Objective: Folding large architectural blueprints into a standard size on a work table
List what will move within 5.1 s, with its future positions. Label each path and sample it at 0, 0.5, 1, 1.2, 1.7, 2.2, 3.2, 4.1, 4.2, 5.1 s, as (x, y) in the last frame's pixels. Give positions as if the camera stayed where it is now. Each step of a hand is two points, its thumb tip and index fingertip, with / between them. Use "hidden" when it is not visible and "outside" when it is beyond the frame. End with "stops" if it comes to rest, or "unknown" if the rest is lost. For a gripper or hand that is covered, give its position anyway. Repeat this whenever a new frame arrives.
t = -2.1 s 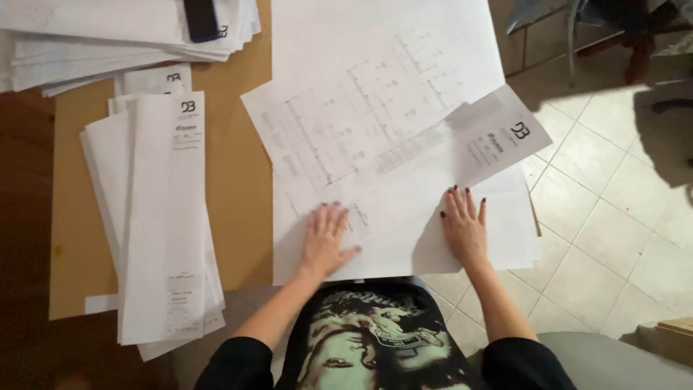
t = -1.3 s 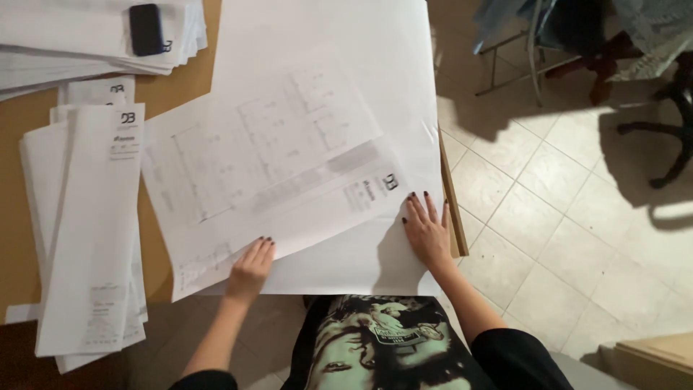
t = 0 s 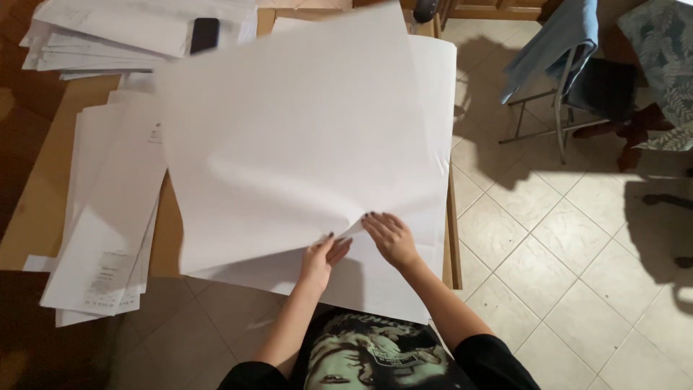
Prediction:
large white blueprint sheet: (298, 141) (308, 191) (316, 197) (317, 196) (313, 202) (311, 203) (312, 204) (317, 200) (320, 200) (393, 124)
left hand: (337, 233)/(338, 233) (312, 264)/(318, 257) (335, 254)/(343, 216) (336, 243)/(344, 225) (336, 252)/(344, 244) (333, 249)/(345, 241) (329, 256)/(339, 247) (247, 256)/(214, 233) (221, 244)/(189, 233) (358, 202)/(350, 180)
right hand: (370, 226)/(361, 223) (399, 252)/(393, 247) (417, 223)/(424, 220) (409, 223)/(430, 206) (424, 219)/(426, 196) (421, 221)/(420, 200) (419, 222)/(422, 201) (428, 262)/(428, 225) (434, 256)/(437, 231) (374, 257)/(409, 236)

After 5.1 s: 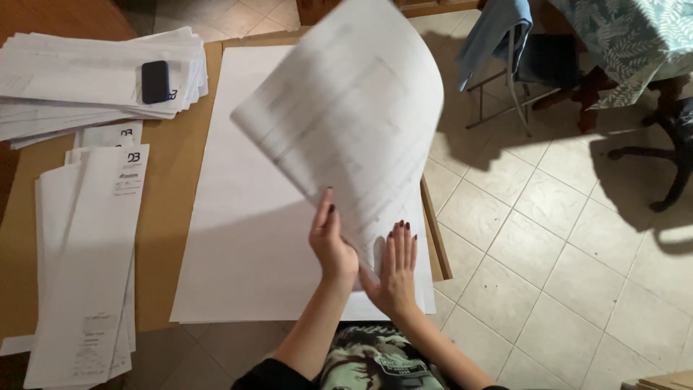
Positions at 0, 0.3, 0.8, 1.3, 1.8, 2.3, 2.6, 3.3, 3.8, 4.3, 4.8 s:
large white blueprint sheet: (352, 130) (303, 181) (309, 219) (308, 218) (310, 197) (317, 196) (315, 193) (310, 189) stops
left hand: (333, 212)/(322, 192) (294, 240)/(279, 227) (300, 269)/(301, 263) (291, 228)/(305, 217) (299, 188)/(297, 190) (305, 167)/(305, 167) (307, 166)/(307, 164) (309, 165)/(308, 164) (308, 165)/(305, 163) (300, 179)/(297, 158) (301, 181)/(298, 160)
right hand: (360, 263)/(388, 236) (384, 237)/(366, 229) (368, 265)/(351, 254) (462, 250)/(459, 234) (411, 262)/(404, 251) (393, 266)/(389, 256) (361, 219)/(352, 211) (306, 172)/(313, 155) stops

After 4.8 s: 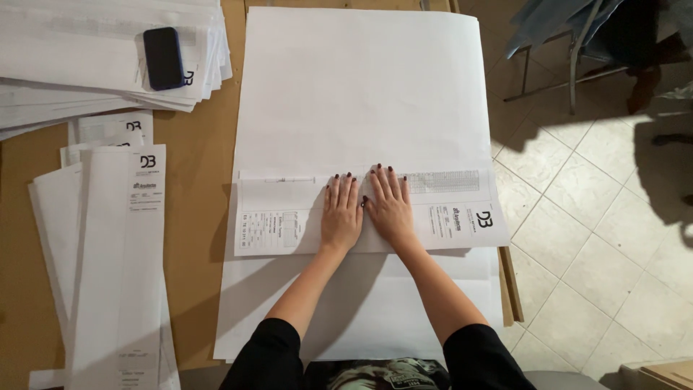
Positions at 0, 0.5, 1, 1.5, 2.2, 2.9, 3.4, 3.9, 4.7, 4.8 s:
large white blueprint sheet: (366, 212) (365, 212) (364, 212) (365, 214) (365, 210) (369, 208) (217, 222) (138, 266) (147, 272) (147, 272)
large white blueprint sheet: (363, 146) (363, 146) (363, 146) (363, 146) (363, 146) (363, 146) (380, 211) (364, 185) (357, 190) (358, 190)
left hand: (359, 206)/(356, 181) (348, 183)/(342, 176) (347, 175)/(342, 174) (353, 191)/(351, 175) (241, 224)/(236, 204) (265, 226)/(248, 223) (127, 326)/(123, 318) (186, 370)/(132, 361) (362, 366)/(365, 332) (366, 365)/(372, 331)
right hand: (365, 200)/(371, 174) (367, 195)/(375, 172) (368, 194)/(375, 170) (367, 196)/(375, 174) (496, 224)/(510, 206) (482, 263)/(485, 231) (480, 326)/(494, 317) (478, 324)/(490, 321) (487, 323)/(480, 303) (484, 318)/(476, 300)

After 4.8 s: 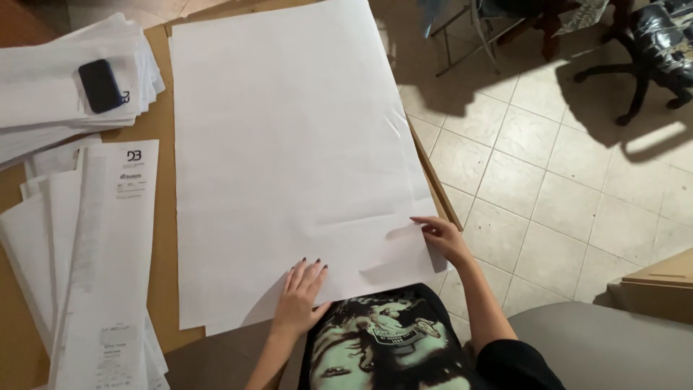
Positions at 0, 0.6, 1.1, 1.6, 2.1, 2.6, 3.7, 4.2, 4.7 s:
large white blueprint sheet: (297, 160) (292, 157) (289, 139) stops
left hand: (330, 301)/(327, 268) (316, 278)/(320, 268) (395, 259)/(391, 230) (405, 257)/(404, 228) (407, 256)/(407, 228) (407, 257)/(406, 229) (387, 262)/(376, 233) (216, 283)/(185, 273) (339, 250)/(333, 255)
right hand: (423, 233)/(412, 219) (411, 228)/(414, 228) (413, 203)/(418, 194) (419, 202)/(420, 186) (419, 201)/(420, 185) (414, 223)/(411, 203) (420, 245)/(416, 226) (418, 245)/(421, 225) (403, 241)/(425, 220)

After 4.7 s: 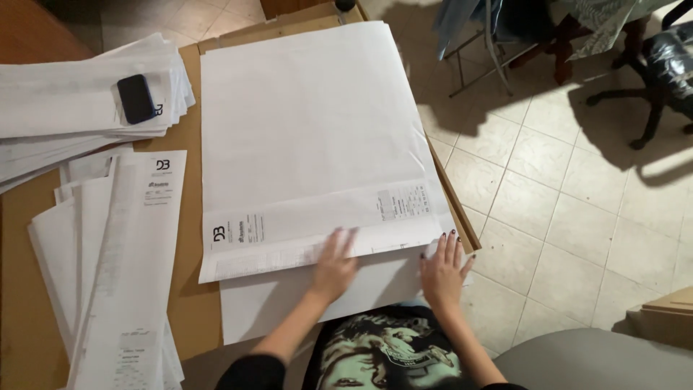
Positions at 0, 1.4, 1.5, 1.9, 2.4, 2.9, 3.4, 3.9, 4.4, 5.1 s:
large white blueprint sheet: (314, 149) (357, 164) (361, 167) (346, 185) (326, 188) (327, 198) (347, 177) (344, 161) stops
left hand: (358, 263)/(351, 267) (288, 289)/(286, 280) (287, 281)/(294, 265) (314, 276)/(317, 278) (319, 307)/(325, 303) (264, 281)/(267, 284) (293, 252)/(293, 255) (296, 287)/(295, 285) (273, 260)/(260, 250) (278, 254)/(264, 248)
right hand: (420, 256)/(443, 236) (366, 271)/(344, 263) (359, 276)/(341, 270) (325, 242)/(328, 239) (340, 324)/(324, 292) (521, 234)/(510, 201) (288, 243)/(292, 235) (277, 226)/(287, 223) stops

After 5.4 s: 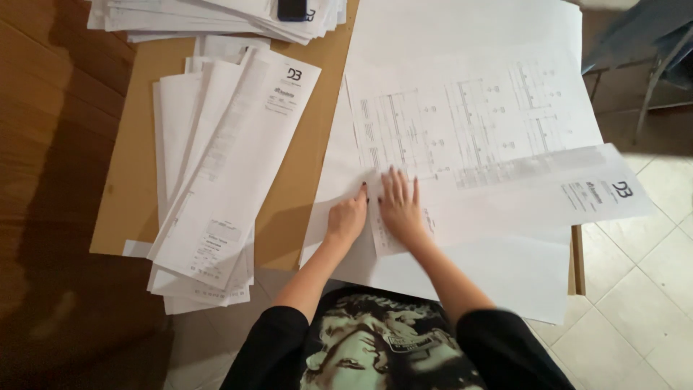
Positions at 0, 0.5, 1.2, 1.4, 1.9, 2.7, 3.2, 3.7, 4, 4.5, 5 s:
right hand: (378, 199)/(383, 180) (378, 278)/(374, 252) (378, 181)/(388, 177) (378, 182)/(388, 178) (387, 221)/(389, 200) (410, 268)/(410, 247) (460, 243)/(465, 229) (392, 178)/(399, 171) stops

